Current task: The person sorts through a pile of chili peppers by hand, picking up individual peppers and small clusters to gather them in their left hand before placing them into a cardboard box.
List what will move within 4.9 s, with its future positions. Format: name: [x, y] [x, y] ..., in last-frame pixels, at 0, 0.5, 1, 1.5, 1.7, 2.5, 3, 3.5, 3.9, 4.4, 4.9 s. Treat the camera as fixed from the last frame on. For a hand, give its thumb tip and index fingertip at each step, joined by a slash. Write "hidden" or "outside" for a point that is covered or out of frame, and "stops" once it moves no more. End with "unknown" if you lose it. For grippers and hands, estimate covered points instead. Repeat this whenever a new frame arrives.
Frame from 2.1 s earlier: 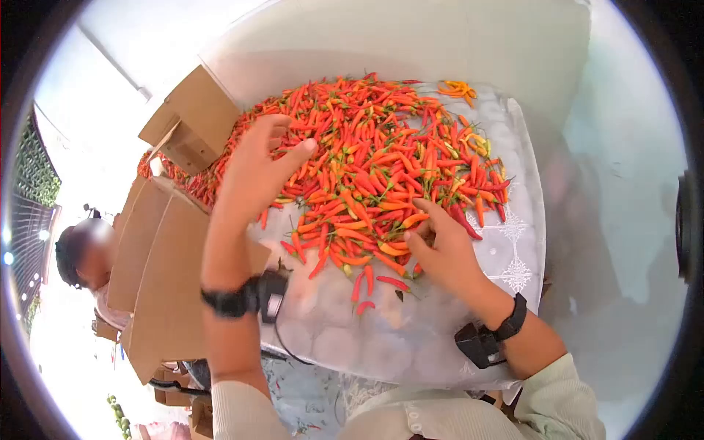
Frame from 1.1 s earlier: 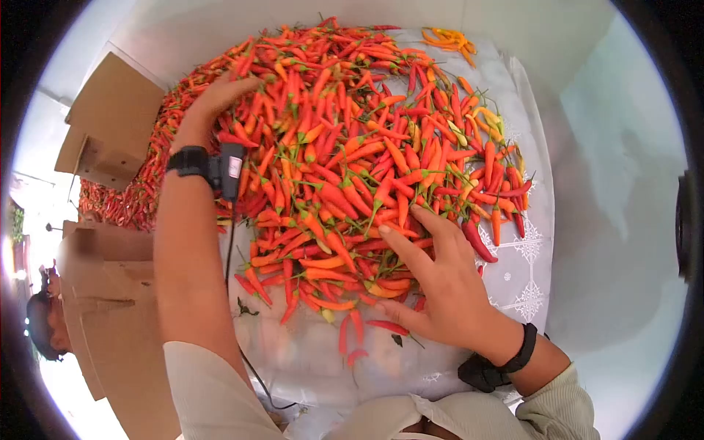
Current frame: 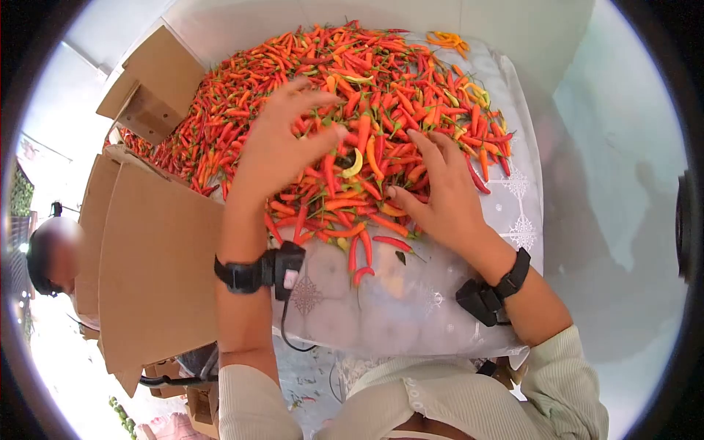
bunch of red and yellow-orange chili peppers: hidden [313, 156] [313, 156] [343, 166] [338, 164] [303, 181] [276, 176] [309, 180] [309, 180] [349, 192] [322, 181]
small bunch of orange-red chili peppers: hidden hidden hidden [387, 144] [387, 144] [381, 147] [419, 148] [432, 160] [434, 158] [424, 176] [400, 184]
left hand: [338, 133]/[327, 96] [303, 110]/[279, 108] [304, 137]/[293, 128] [339, 169]/[322, 169] [331, 172]/[325, 169] [326, 160]/[322, 160] [304, 151]/[300, 155] [333, 173]/[324, 168] [323, 166]/[319, 162] [351, 184]/[344, 168] [331, 166]/[324, 157]
right hand: [399, 189]/[418, 134] [395, 180]/[411, 134] [408, 164]/[418, 145] [401, 155]/[410, 147] [408, 128]/[419, 112] [396, 164]/[386, 138] [424, 138]/[424, 124] [412, 147]/[415, 136] [412, 144]/[413, 134] [397, 167]/[392, 148] [382, 180]/[376, 164]

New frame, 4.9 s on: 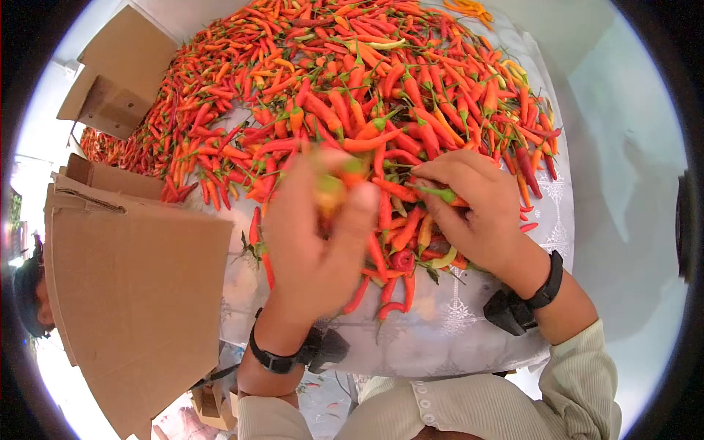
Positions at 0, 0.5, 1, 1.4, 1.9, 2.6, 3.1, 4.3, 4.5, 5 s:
bunch of red and yellow-orange chili peppers: [336, 185] [313, 170] [294, 163] [284, 182] [225, 174] [287, 198] [289, 198] [248, 172] [231, 163] [318, 207]
small bunch of orange-red chili peppers: [454, 199] [472, 194] [480, 195] [500, 176] [485, 173] [435, 224] [481, 183] [402, 256] [420, 238] [464, 203]
left hand: [366, 183]/[352, 166] [341, 167]/[311, 165] [323, 151]/[316, 149] [327, 153]/[313, 154] [270, 140]/[263, 147] [295, 204]/[298, 181] [321, 196]/[303, 173] [262, 151]/[283, 151] [243, 146]/[261, 145] [343, 224]/[331, 189]
right hand: [426, 190]/[422, 168] [438, 186]/[436, 165] [444, 182]/[442, 161] [458, 158]/[465, 137] [446, 166]/[451, 141] [443, 214]/[404, 196] [445, 165]/[455, 139] [408, 251]/[396, 233] [400, 239]/[396, 218] [434, 190]/[436, 160]

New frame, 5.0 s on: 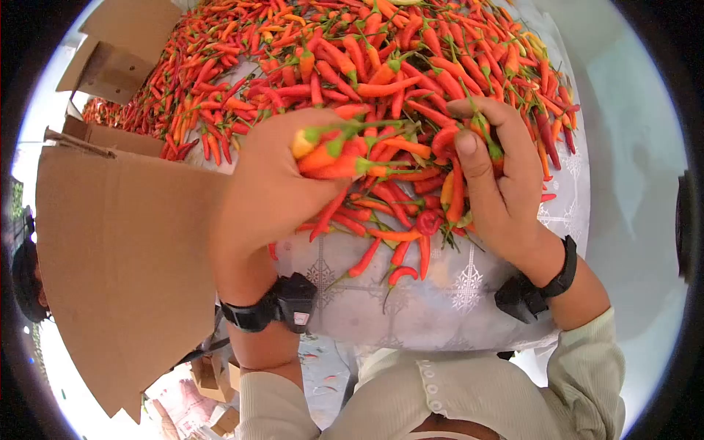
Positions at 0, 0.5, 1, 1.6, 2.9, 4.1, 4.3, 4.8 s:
bunch of red and yellow-orange chili peppers: [328, 152] [364, 180] [271, 111] [310, 125] [302, 117] [306, 107] [305, 111] [306, 116]
small bunch of orange-red chili peppers: [492, 152] [502, 129] [450, 178] [465, 177] [504, 139] [526, 121] [525, 110] [517, 142]
left hand: [355, 171]/[343, 132] [366, 190]/[374, 153] [316, 95]/[314, 81] [375, 124]/[354, 112] [364, 117]/[347, 109] [352, 108]/[330, 93] [361, 99]/[340, 103] [363, 110]/[342, 106]
right hand: [459, 134]/[462, 103] [493, 116]/[468, 97] [434, 176]/[427, 153] [435, 176]/[427, 152] [467, 142]/[465, 136] [488, 120]/[499, 114] [490, 111]/[492, 105] [489, 154]/[506, 137]

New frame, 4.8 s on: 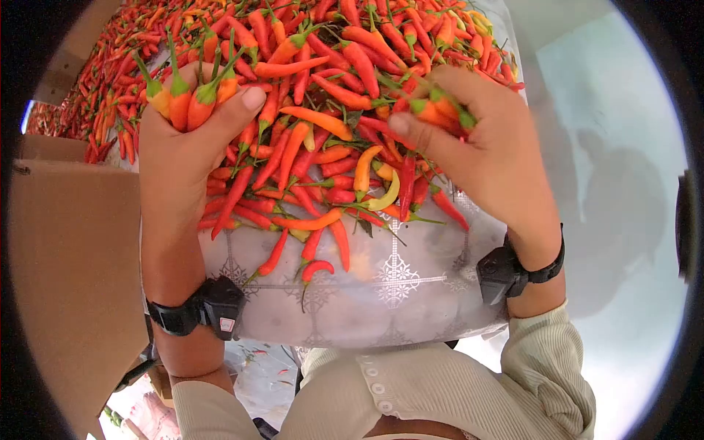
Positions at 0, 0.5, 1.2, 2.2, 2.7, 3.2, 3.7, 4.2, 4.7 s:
bunch of red and yellow-orange chili peppers: [192, 101] [199, 99] [314, 195] [248, 134] [243, 129] [309, 169] [205, 109] [241, 123] [277, 137]
small bunch of orange-red chili peppers: [443, 113] [429, 126] [403, 121] [444, 103] [456, 62] [436, 92] [379, 177] [418, 110] [406, 136]
left hand: [255, 87]/[234, 85] [261, 93]/[235, 89] [338, 190]/[328, 143] [294, 119]/[267, 93] [308, 123]/[279, 96] [323, 162]/[315, 123] [263, 103]/[265, 85] [308, 118]/[303, 87] [339, 138]/[328, 108]
right hand: [408, 129]/[430, 109] [411, 139]/[418, 111] [361, 155]/[363, 127] [444, 124]/[466, 131] [448, 69]/[435, 80] [388, 92]/[395, 112] [395, 172]/[376, 149] [379, 121]/[385, 105] [387, 141]/[388, 117]

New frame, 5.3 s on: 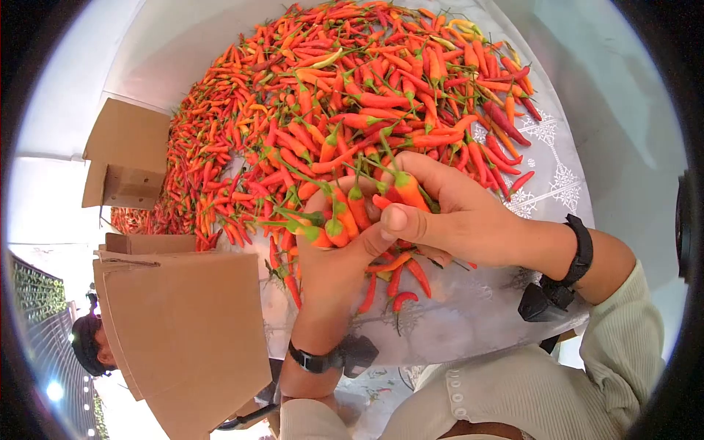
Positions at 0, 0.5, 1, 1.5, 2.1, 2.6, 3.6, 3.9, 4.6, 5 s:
bunch of red and yellow-orange chili peppers: [336, 220] [344, 229] [318, 219] [261, 217] [303, 215] [318, 212] [334, 218] [337, 220] [337, 220] [313, 220]
small bunch of orange-red chili peppers: [405, 192] [403, 215] [405, 210] [418, 194] [426, 186] [435, 240] [400, 185] [407, 201] [418, 213] [425, 220]
left hand: [392, 221]/[354, 178] [397, 228]/[361, 190] [366, 218]/[337, 185] [262, 201]/[276, 183] [319, 197]/[336, 186] [344, 205]/[339, 171] [367, 202]/[341, 182] [392, 225]/[345, 182] [392, 223]/[351, 179] [354, 209]/[318, 177]
right hand: [374, 217]/[381, 201] [373, 247]/[384, 223] [378, 240]/[380, 222] [380, 211]/[367, 199] [389, 204]/[371, 175] [404, 220]/[381, 212] [387, 201]/[388, 186] [400, 218]/[379, 182] [395, 240]/[377, 181] [384, 237]/[377, 189]

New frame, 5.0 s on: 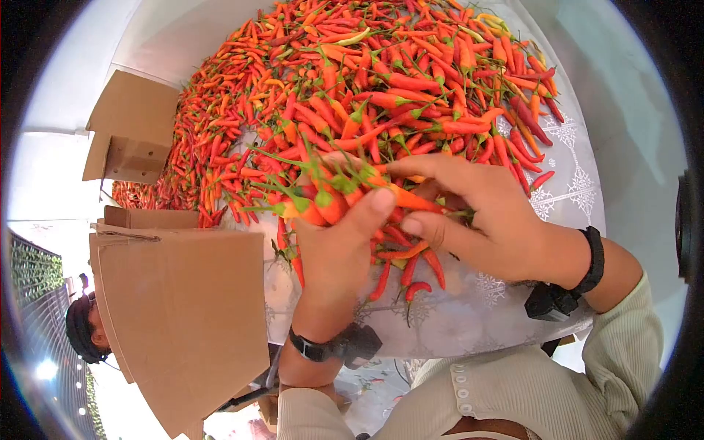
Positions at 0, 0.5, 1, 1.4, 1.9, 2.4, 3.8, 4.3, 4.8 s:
bunch of red and yellow-orange chili peppers: [336, 198] [355, 192] [369, 194] [371, 197] [377, 204] [167, 310] hidden hidden hidden
small bunch of orange-red chili peppers: [456, 207] [464, 203] [485, 199] [436, 212] [415, 207] hidden hidden hidden hidden
orange-red chili pepper: hidden hidden hidden hidden hidden hidden [309, 120] [314, 119] [260, 157]
left hand: [382, 189]/[343, 153] [406, 206]/[379, 159] [407, 197]/[389, 168] [418, 199]/[383, 162] [421, 236]/[402, 174] [243, 313]/[143, 248] [303, 134]/[295, 139] [324, 141]/[310, 143] [281, 171]/[274, 149]
right hand: [413, 221]/[408, 171] [415, 213]/[427, 198] [489, 99]/[440, 152] [440, 152]/[436, 152] [414, 225]/[425, 149] [423, 219]/[423, 199] [435, 141]/[435, 128] [436, 150]/[432, 138] [436, 148]/[426, 135]

